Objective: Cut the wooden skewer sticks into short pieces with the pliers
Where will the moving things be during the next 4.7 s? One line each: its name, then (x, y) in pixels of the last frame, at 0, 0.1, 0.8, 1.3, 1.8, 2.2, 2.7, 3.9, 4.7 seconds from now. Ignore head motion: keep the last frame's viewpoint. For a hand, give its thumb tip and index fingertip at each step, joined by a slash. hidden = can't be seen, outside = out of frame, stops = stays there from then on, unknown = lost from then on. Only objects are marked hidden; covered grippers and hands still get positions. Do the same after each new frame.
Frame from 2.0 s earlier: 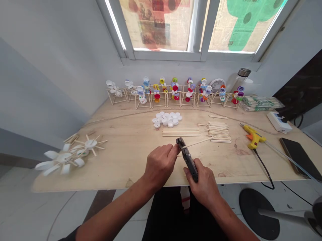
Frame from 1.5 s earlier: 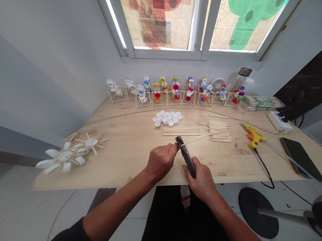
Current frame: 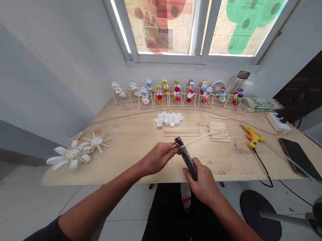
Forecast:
black cutting pliers: (186, 157) (186, 157) (185, 154) (187, 159) (187, 157) (187, 158) (185, 155) (184, 154) (180, 169)
wooden skewer stick: (193, 141) (193, 141) (191, 139) (192, 144) (192, 143) (192, 143) (190, 140) (189, 139) (180, 150)
left hand: (179, 149)/(179, 158) (178, 148)/(179, 156) (174, 149)/(177, 150) (179, 151)/(178, 160) (177, 151)/(178, 156) (178, 152)/(178, 158) (176, 148)/(177, 153) (168, 152)/(168, 154) (177, 135)/(176, 140)
right hand: (186, 169)/(190, 171) (186, 168)/(190, 171) (185, 166)/(189, 168) (188, 171)/(190, 171) (187, 169)/(192, 171) (188, 170)/(191, 171) (186, 165)/(190, 169) (185, 166)/(189, 168) (186, 180)/(190, 181)

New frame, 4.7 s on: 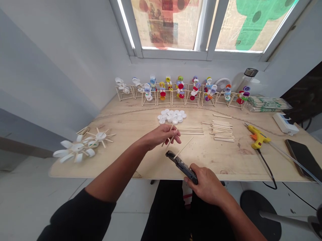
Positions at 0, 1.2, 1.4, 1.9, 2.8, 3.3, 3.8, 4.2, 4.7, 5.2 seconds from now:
black cutting pliers: (182, 167) (181, 168) (181, 168) (181, 169) (186, 185) (200, 186) (203, 179) (210, 158) (207, 153) (204, 147)
wooden skewer stick: (183, 148) (180, 150) (181, 150) (181, 151) (203, 136) hidden hidden hidden hidden hidden
left hand: (180, 133)/(180, 138) (191, 144)/(190, 150) (191, 145)/(190, 151) (193, 146)/(188, 151) (208, 138)/(204, 143) (228, 136)/(225, 136) (193, 127)/(190, 131) (177, 136)/(177, 136) (177, 135)/(178, 135) (176, 142)/(175, 144)
right hand: (188, 178)/(192, 179) (187, 180)/(191, 180) (187, 180)/(192, 180) (187, 181)/(192, 181) (195, 201)/(198, 196) (209, 204)/(208, 195) (210, 193)/(212, 190) (204, 170)/(204, 172) (201, 158)/(198, 160) (196, 152)/(195, 152)

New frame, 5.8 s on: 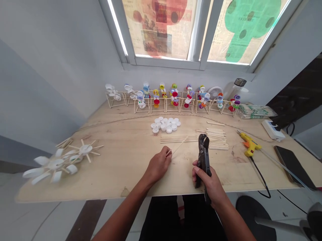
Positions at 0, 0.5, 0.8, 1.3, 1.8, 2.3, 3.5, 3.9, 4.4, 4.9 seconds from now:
black cutting pliers: (203, 161) (203, 162) (202, 162) (196, 159) (188, 161) (186, 160) (204, 163) (200, 163) (196, 167) (196, 169)
wooden skewer stick: (177, 149) (163, 145) (172, 155) (174, 151) (184, 152) (188, 150) (172, 154) (173, 155) (175, 151) (188, 149)
left hand: (171, 157)/(172, 156) (168, 154)/(170, 154) (172, 160)/(175, 161) (177, 162)/(180, 161) (183, 166)/(185, 166) (182, 168)/(185, 170) (173, 167)/(174, 168) (173, 167)/(174, 169) (171, 169)/(169, 177) (173, 166)/(165, 175)
right hand: (195, 167)/(194, 165) (195, 168)/(194, 166) (195, 169)/(193, 167) (188, 172)/(188, 165) (183, 168)/(185, 156) (183, 166)/(183, 156) (195, 174)/(196, 164) (194, 175)/(194, 166) (195, 180)/(195, 170) (192, 184)/(190, 174)

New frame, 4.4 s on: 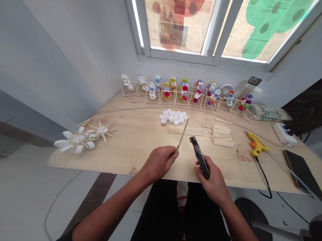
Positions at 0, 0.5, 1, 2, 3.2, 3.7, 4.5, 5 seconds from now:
black cutting pliers: (200, 157) (199, 158) (198, 157) (197, 161) (194, 162) (196, 159) stops
wooden skewer stick: (181, 139) (194, 137) (195, 143) (191, 149) (191, 149) (196, 147) (197, 146) (198, 145)
left hand: (176, 154)/(174, 162) (178, 151)/(171, 158) (178, 150)/(174, 155) (177, 154)/(175, 154) (176, 153)/(172, 155) (182, 150)/(183, 153) (186, 150)/(188, 146) (187, 150)/(188, 148)
right hand: (198, 168)/(198, 160) (194, 171)/(193, 163) (192, 170)/(191, 163) (191, 174)/(189, 168) (189, 172)/(191, 177) (190, 168)/(193, 173) stops

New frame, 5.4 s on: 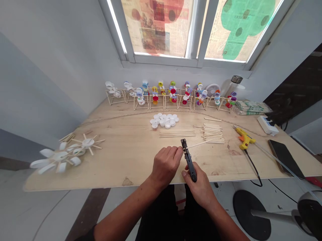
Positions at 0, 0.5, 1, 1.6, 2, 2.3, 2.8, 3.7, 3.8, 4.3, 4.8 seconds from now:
left hand: (180, 153)/(181, 152) (178, 153)/(180, 152) (178, 155)/(180, 152) (178, 155)/(179, 154) (176, 155)/(179, 152) (177, 155)/(180, 154) (178, 154)/(172, 164) (178, 154)/(171, 165) (178, 154)/(171, 165) (177, 152)/(175, 159) (176, 151)/(173, 159)

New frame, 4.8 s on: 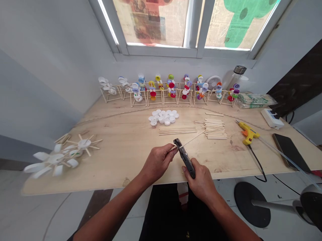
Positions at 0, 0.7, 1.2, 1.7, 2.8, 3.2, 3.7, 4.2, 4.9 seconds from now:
black cutting pliers: (185, 158) (200, 154) (204, 155) (206, 155) (207, 155) (207, 155) (209, 155) (211, 156) (229, 159)
wooden skewer stick: (187, 143) (187, 141) (188, 145) (191, 153) (191, 153) (191, 153) (194, 152) (195, 152) hidden
left hand: (177, 150)/(174, 159) (182, 141)/(180, 148) (187, 133)/(184, 137) (191, 145)/(185, 140) (190, 150)/(189, 152) (190, 151)/(188, 153) (190, 155)/(189, 154) (190, 154)/(189, 155) (213, 131)/(213, 132)
right hand: (185, 168)/(188, 171) (192, 163)/(193, 166) (196, 164)/(196, 165) (198, 163)/(198, 165) (199, 164)/(198, 165) (199, 164)/(199, 164) (201, 164)/(200, 165) (201, 164)/(200, 165) (217, 163)/(214, 163)

